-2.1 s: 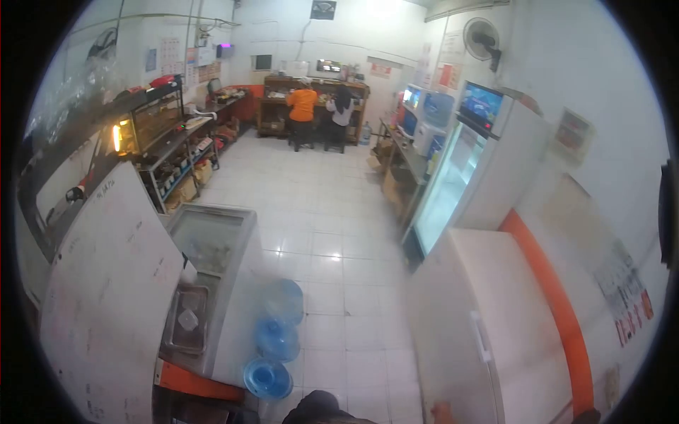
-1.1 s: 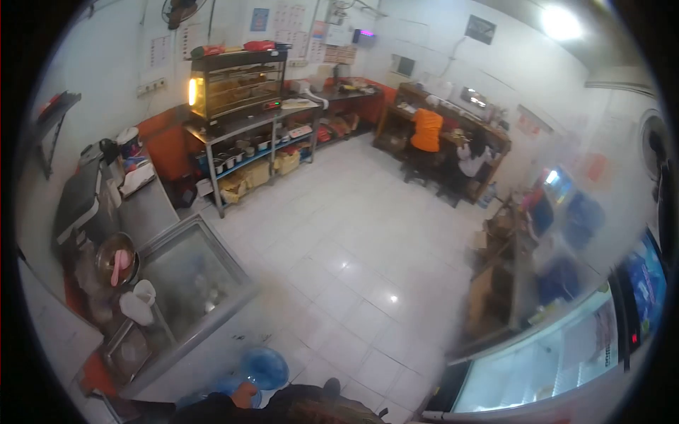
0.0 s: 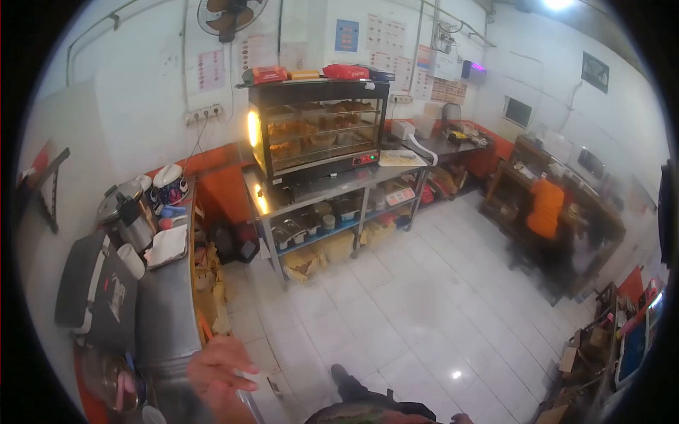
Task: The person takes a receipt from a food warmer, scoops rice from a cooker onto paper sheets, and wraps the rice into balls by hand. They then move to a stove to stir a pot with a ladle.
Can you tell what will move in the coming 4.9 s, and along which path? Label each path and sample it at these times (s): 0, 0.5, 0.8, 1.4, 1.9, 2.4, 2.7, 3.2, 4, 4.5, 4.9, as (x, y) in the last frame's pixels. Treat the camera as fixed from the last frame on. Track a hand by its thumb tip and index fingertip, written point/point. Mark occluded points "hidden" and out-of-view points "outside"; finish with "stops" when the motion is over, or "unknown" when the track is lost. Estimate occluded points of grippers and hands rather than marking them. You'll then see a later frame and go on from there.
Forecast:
red and green takeaway box: hidden hidden hidden hidden (275, 73) (281, 72) (263, 76) (257, 75) (293, 98) (320, 118) (301, 128)
left hand: (239, 387)/(250, 381) (294, 260)/(315, 246) (270, 217)/(282, 218) (281, 55)/(277, 55) (274, 68)/(271, 70) (277, 69)/(274, 70) (258, 66)/(257, 66) (257, 55)/(252, 57) (262, 81)/(254, 75) (298, 156)/(299, 161) (298, 164)/(299, 166)
right hand: (452, 412)/(451, 412) (350, 285)/(351, 286) (318, 249)/(319, 252) (339, 207)/(338, 210) (356, 182)/(355, 185) (373, 94)/(381, 89) (372, 89)/(378, 84) (374, 88)/(377, 84) (366, 104)/(368, 102) (304, 145)/(300, 140) (299, 158)/(298, 156)

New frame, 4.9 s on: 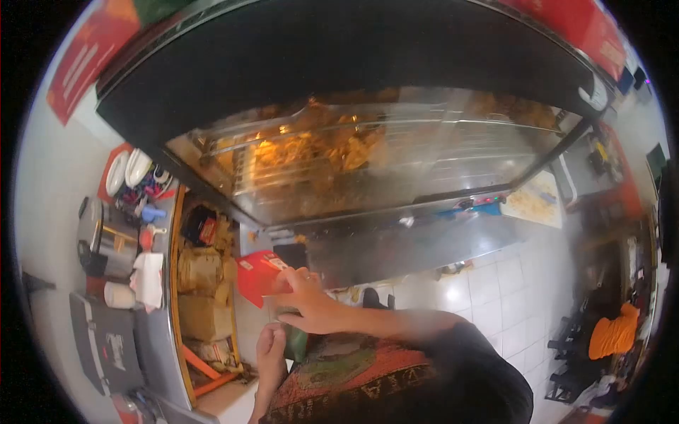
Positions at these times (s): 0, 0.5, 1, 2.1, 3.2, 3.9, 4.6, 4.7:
red and green takeaway box: (269, 291) (229, 303) (202, 333) (235, 322) (369, 253) (372, 238) stops
left hand: (279, 332)/(285, 330) (219, 351)/(231, 332) (200, 364)/(185, 356) (213, 292)/(215, 278) (339, 273)/(334, 269) (178, 330)/(184, 330) (188, 372)/(191, 369) (175, 373)/(178, 370)
right hand: (283, 319)/(280, 312) (269, 306)/(276, 269) (233, 343)/(211, 329) (248, 314)/(250, 311) (440, 237)/(438, 231) (294, 300)/(288, 307) (158, 340)/(158, 342) (151, 331)/(152, 334)

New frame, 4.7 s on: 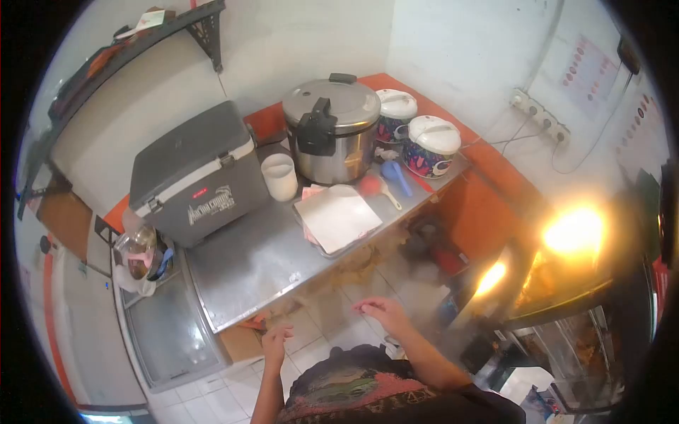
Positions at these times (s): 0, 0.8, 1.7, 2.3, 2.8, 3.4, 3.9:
large rice cooker lid: (331, 105) (333, 107) (342, 49) (343, 51) (348, 50) (355, 48) (355, 48)
blue plastic rice scoop: (394, 174) (394, 172) (393, 173) (395, 172) (372, 145) (338, 108) (329, 128)
left hand: (286, 329)/(291, 329) (314, 119)/(310, 103) outside/(338, 5) (344, 1)/(338, 11) unknown
right hand: (365, 308)/(355, 307) (404, 180)/(407, 174) stops

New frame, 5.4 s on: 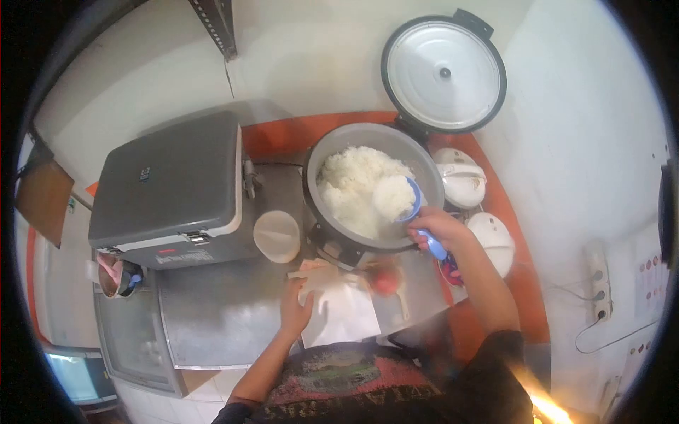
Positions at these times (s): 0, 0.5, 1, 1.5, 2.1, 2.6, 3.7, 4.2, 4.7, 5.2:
blue plastic rice scoop: (401, 201) (346, 308) (334, 311) (397, 294) (422, 270) stops
white wrapping paper sheet: (341, 311) (341, 311) (341, 311) (341, 311) (336, 310) (331, 315) (333, 324) (339, 314) (335, 310) (335, 309)
round portion of white rice: (394, 197) (335, 308) (334, 310) (334, 311) (334, 311) hidden hidden hidden hidden hidden
left hand: (313, 296)/(304, 280) (314, 328)/(310, 298) (309, 334)/(303, 300) (309, 303)/(310, 284) (328, 293)/(325, 288) (325, 320)/(328, 316) (320, 325)/(327, 328) (333, 324)/(329, 319) (318, 310)/(316, 310) (317, 321)/(319, 311)
right hand: (410, 227)/(406, 223) (353, 322)/(353, 309) (351, 330)/(342, 311) (397, 315)/(410, 297) (378, 289)/(379, 277) (345, 319)/(333, 300) (348, 333)/(345, 319) (350, 314)/(350, 312) (353, 302)/(352, 301) (354, 311)/(347, 305)

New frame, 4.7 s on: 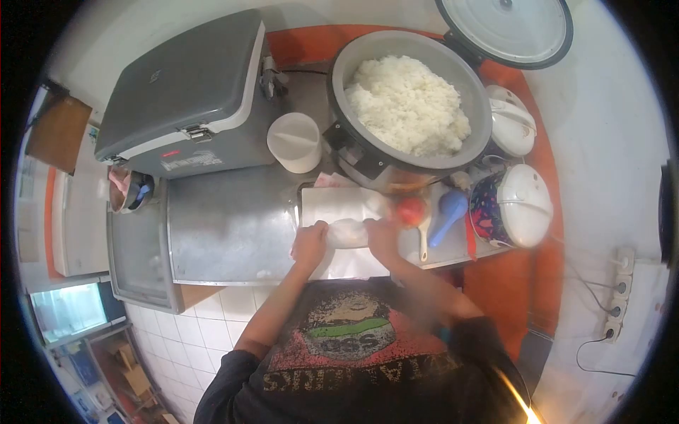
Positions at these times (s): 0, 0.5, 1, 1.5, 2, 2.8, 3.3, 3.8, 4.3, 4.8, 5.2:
blue plastic rice scoop: (451, 210) (451, 210) (451, 210) (451, 210) (451, 210) (450, 207) (503, 214) (380, 103) (389, 115) (376, 203) (347, 232)
white wrapping paper sheet: (346, 233) (344, 234) (346, 229) (342, 226) (329, 224) (201, 215) (171, 191) stops
round portion of white rice: hidden hidden hidden hidden hidden hidden hidden hidden (379, 109) (363, 197) (351, 217)
left hand: (327, 230)/(326, 230) (324, 242)/(328, 231) (327, 228)/(330, 226) (328, 240)/(329, 232) (318, 235)/(321, 226) (195, 214)/(199, 211) (167, 200)/(169, 204) (350, 173)/(325, 130) (365, 170)/(330, 125) (317, 237)/(316, 203) (315, 257)/(317, 213)
right hand: (368, 228)/(368, 226) (368, 238)/(361, 231) (365, 220)/(363, 217) (336, 227)/(355, 218) (317, 228)/(333, 208) (460, 205)/(470, 202) (496, 221)/(516, 220) (400, 109)/(404, 102) (407, 127)/(408, 130) (380, 229)/(378, 225) (357, 255)/(354, 237)

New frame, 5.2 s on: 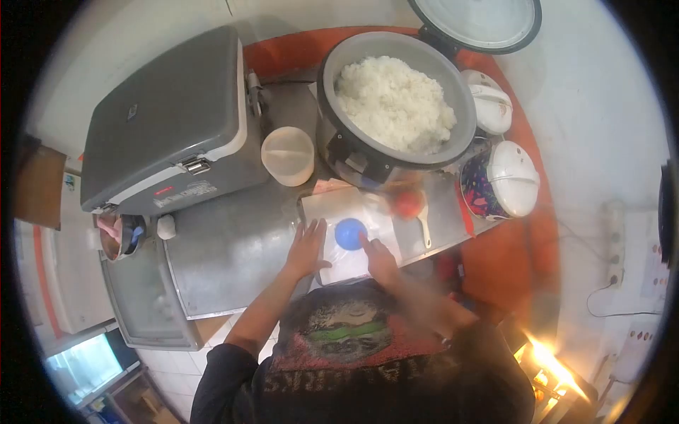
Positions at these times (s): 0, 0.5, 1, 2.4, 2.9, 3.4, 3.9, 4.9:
blue plastic rice scoop: (351, 234) (390, 214) (447, 201) (423, 121) (350, 234) (349, 236) (355, 229) (444, 204)
round portion of white rice: (361, 222) (350, 236) stops
left hand: (328, 265)/(322, 222) (322, 226)/(325, 202) (323, 214)/(325, 196) (304, 225)/(304, 211) (306, 236)/(306, 222) (316, 233)/(318, 211) (320, 220)/(325, 203) (342, 237)/(343, 235)
right hand: (367, 254)/(360, 238) (398, 246)/(407, 217) (442, 223)/(459, 210) (440, 149)/(429, 137) (372, 253)/(363, 236) (372, 258)/(362, 237) (376, 250)/(374, 229) (377, 222)/(370, 209)

